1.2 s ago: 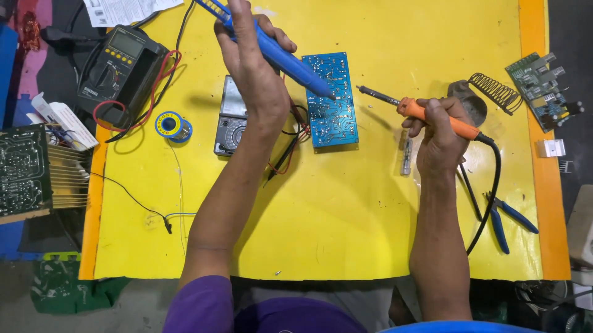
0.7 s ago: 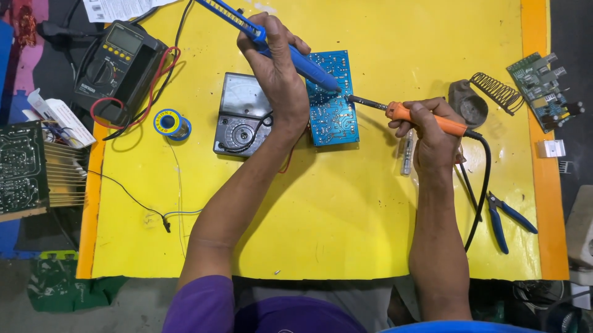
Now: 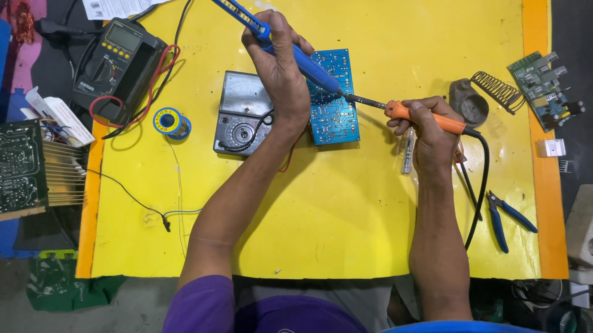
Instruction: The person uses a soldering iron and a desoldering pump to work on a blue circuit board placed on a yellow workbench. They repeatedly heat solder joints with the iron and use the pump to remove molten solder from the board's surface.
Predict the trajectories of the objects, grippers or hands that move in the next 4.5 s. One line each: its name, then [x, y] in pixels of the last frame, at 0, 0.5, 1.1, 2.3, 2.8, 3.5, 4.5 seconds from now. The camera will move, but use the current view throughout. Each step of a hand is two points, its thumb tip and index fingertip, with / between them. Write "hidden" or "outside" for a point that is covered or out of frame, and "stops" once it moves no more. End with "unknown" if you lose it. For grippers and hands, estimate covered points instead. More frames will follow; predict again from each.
blue desoldering pump: [280, 47] [281, 48] [284, 49] [344, 152] [344, 154] [290, 68] [270, 49]
orange-handled soldering iron: [408, 112] [408, 111] [408, 111] [424, 92] [414, 101] [404, 100] [433, 98]
left hand: [274, 22]/[274, 21] [278, 24]/[276, 20] [284, 28]/[280, 22] [360, 149]/[367, 140] [362, 159]/[372, 146] [277, 9]/[281, 28] [256, 5]/outside
right hand: [414, 103]/[408, 112] [414, 103]/[409, 111] [414, 104]/[409, 112] [453, 105]/[431, 83] [445, 110]/[424, 90] [392, 120]/[404, 99] [428, 105]/[430, 92]

